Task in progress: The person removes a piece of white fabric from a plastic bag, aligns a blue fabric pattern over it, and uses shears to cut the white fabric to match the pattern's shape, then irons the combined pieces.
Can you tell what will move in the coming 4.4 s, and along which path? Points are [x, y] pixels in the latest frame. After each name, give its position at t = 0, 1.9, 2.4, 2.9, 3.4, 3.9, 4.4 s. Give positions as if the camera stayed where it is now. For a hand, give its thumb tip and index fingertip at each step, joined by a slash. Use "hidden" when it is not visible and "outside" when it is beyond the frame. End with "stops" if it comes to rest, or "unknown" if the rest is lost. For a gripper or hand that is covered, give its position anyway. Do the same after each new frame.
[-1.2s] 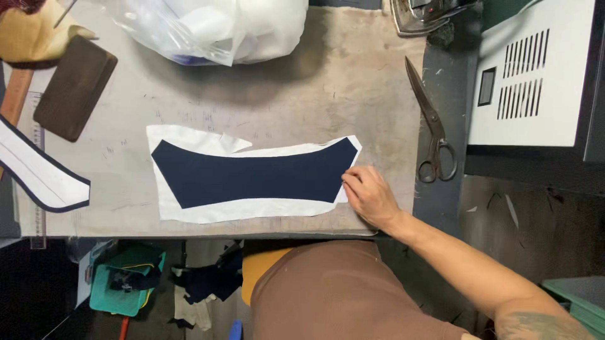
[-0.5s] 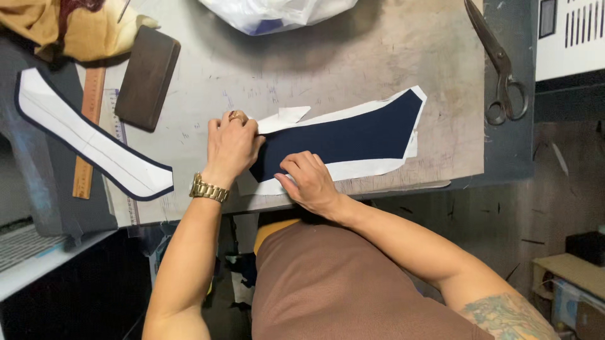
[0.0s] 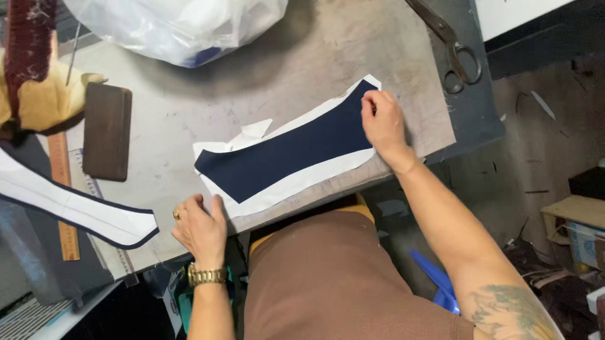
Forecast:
white fabric piece: [298, 181] [81, 302] [163, 220] [163, 220] [157, 208] [142, 212] [223, 138]
navy blue fabric pattern piece: [293, 151] [298, 143] [301, 145] [308, 152] [301, 156] [312, 151] [312, 151]
left hand: [214, 195]/[204, 196] [0, 331]/[8, 335] [230, 169]/[219, 179] [224, 187]/[205, 179] [151, 229]/[150, 224] [102, 228]/[123, 225] [144, 193]/[148, 184]
right hand: [357, 104]/[358, 101] [359, 124]/[372, 107] [363, 119]/[384, 103] [376, 127]/[386, 105] [359, 123]/[363, 113] [259, 160]/[258, 156] [272, 102]/[252, 100]

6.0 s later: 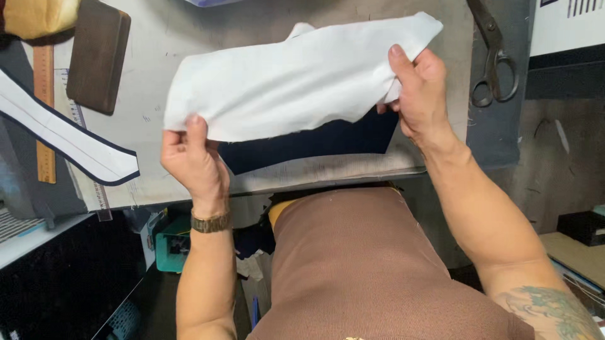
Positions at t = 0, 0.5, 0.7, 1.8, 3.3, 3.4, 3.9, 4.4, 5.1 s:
white fabric piece: [298, 83] [291, 109] [297, 100] [298, 125] [256, 94] [268, 82] [302, 62] [293, 106] [303, 117]
left hand: [199, 117]/[192, 112] [237, 139]/[227, 133] [199, 119]/[193, 118] [217, 167]/[221, 172] [231, 148]/[257, 149] [251, 147]/[284, 144] [184, 64]/[173, 42] [204, 142]/[204, 138] [241, 141]/[231, 146]
right hand: [394, 47]/[385, 59] [317, 160]/[308, 171] [334, 107]/[307, 115] [382, 131]/[399, 123] [266, 89]/[243, 83] [310, 74]/[285, 49] [382, 34]/[339, 7] [367, 110]/[370, 103] [391, 127]/[403, 121]

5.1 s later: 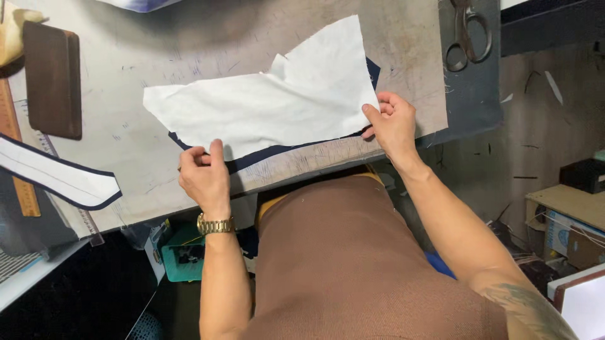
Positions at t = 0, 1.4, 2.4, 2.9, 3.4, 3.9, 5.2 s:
white fabric piece: [274, 109] [283, 124] [290, 124] [292, 126] [292, 127] [284, 132] [292, 134]
left hand: [216, 143]/[207, 150] [211, 168]/[204, 168] [156, 140]/[155, 132] [203, 175]/[198, 175] [213, 180]/[214, 190] [215, 179]/[214, 187] [217, 185]/[217, 193]
right hand: [367, 105]/[378, 96] [374, 124]/[384, 112] [378, 47]/[376, 27] [367, 49]/[376, 23] [368, 46]/[381, 20] [373, 121]/[392, 106] [375, 135]/[384, 121]

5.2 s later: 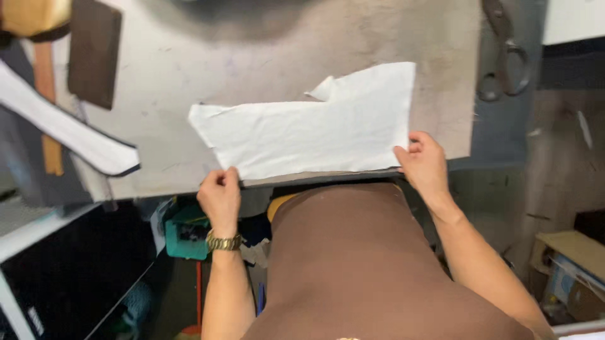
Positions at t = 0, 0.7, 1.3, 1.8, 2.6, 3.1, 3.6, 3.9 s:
white fabric piece: [312, 135] [318, 135] [307, 133] [299, 132] stops
left hand: [231, 172]/[229, 180] [218, 136]/[218, 129] [203, 124]/[210, 117] [221, 143]/[226, 142] [221, 133]/[222, 127] [233, 148]/[239, 137] [245, 150]/[246, 134] [256, 145]/[258, 131]
right hand: [394, 150]/[406, 138] [394, 149]/[410, 137] [344, 130]/[350, 121] [336, 136]/[341, 131] [334, 131]/[339, 126] [377, 128]/[379, 125] [391, 115]/[394, 111] [411, 111]/[415, 107]

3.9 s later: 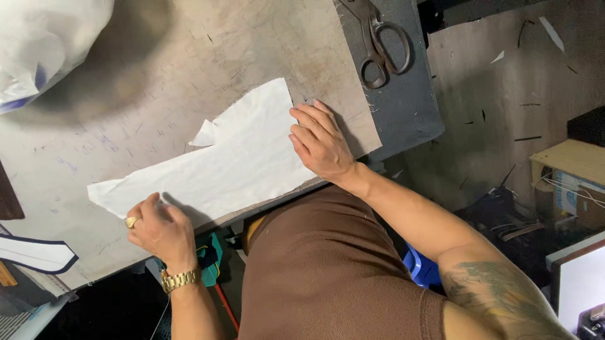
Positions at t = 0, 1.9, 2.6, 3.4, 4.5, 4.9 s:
steam iron: hidden outside [253, 155] [289, 115] [303, 196] [269, 172]
left hand: [165, 208]/[160, 195] [170, 277]/[170, 273] [110, 240]/[95, 238] [119, 231]/[102, 231] [124, 226]/[107, 228] [120, 229]/[105, 232]
right hand: [288, 134]/[291, 128] outside [234, 133]/[275, 133] [263, 87]/[297, 88] [308, 230]/[327, 202] [275, 196]/[301, 173]

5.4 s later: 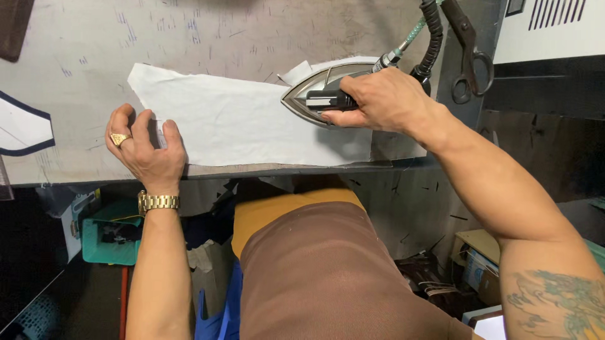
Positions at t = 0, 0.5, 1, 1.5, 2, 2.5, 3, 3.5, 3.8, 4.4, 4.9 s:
steam iron: [336, 93] [329, 126] [299, 128] [311, 125] [304, 122] [273, 113] [231, 103] [174, 92] [132, 88] [134, 104] [138, 170]
left hand: [163, 122]/[151, 116] [163, 121]/[149, 116] [130, 131]/[122, 114] [174, 114]/[172, 98] [173, 114]/[161, 93] [162, 111]/[144, 86] [151, 108]/[134, 85] [113, 115]/[97, 93] [85, 118]/[74, 99] [51, 121]/[45, 101] [9, 146]/[4, 124]
right hand: [326, 118]/[365, 100] [315, 152]/[345, 137] [285, 143]/[317, 139] [307, 134]/[339, 133] [292, 131]/[323, 135] [260, 129]/[291, 127] [214, 120]/[252, 120] [148, 104]/[196, 105] [103, 98]/[155, 100] [106, 102]/[155, 113] [103, 196]/[156, 185]

